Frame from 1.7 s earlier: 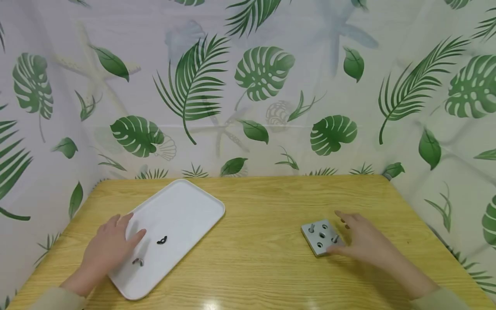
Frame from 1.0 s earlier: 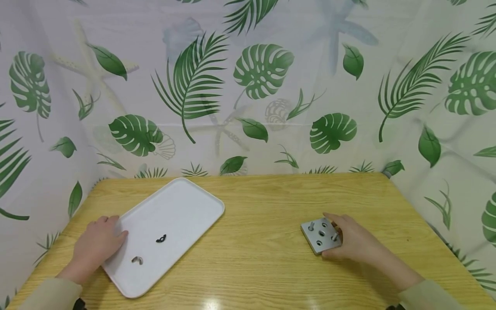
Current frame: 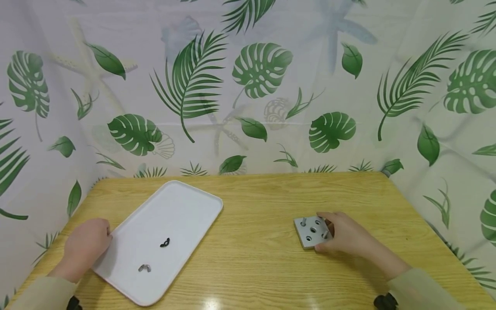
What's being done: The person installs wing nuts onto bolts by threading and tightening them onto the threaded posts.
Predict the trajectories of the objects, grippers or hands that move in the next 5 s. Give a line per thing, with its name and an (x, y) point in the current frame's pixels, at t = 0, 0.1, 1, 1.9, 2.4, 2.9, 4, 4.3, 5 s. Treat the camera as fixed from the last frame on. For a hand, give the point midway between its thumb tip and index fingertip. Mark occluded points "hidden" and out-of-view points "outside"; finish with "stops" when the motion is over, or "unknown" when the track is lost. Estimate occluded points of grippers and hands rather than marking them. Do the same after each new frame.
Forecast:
square metal plate with bolts: (313, 232) (312, 231) (289, 229) (269, 229) (259, 234) (255, 237) stops
black wing nut: (165, 243) (165, 242) (171, 235) (171, 230) stops
left hand: (126, 232) (125, 233) (127, 242) (125, 249) (126, 249) (126, 250) (126, 250) (127, 250) (125, 244)
right hand: (318, 225) (316, 224) (298, 223) (280, 223) (272, 228) stops

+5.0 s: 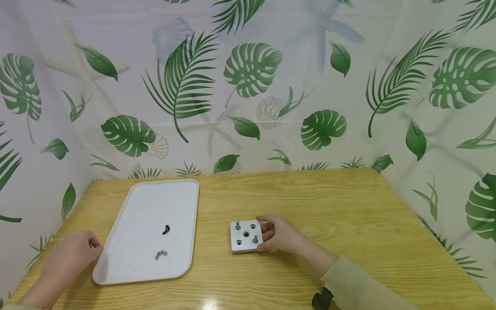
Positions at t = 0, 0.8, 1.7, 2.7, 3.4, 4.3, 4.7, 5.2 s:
black wing nut: (167, 230) (167, 230) (167, 230) (167, 225) (166, 224) (165, 223) (166, 220) (169, 216)
left hand: (120, 244) (153, 221) (178, 222) (182, 223) (180, 223) (179, 222) (181, 218) (187, 213)

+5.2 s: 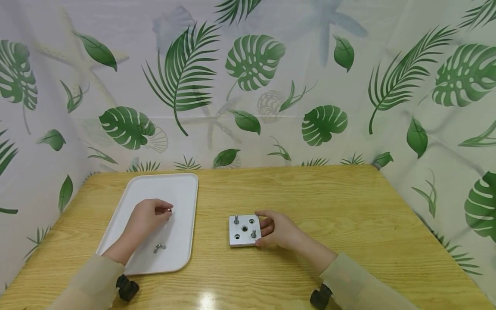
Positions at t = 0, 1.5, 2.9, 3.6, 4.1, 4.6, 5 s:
black wing nut: (168, 210) (191, 205) (235, 207) (237, 213) stops
left hand: (186, 208) (207, 201) (247, 204) (249, 210) stops

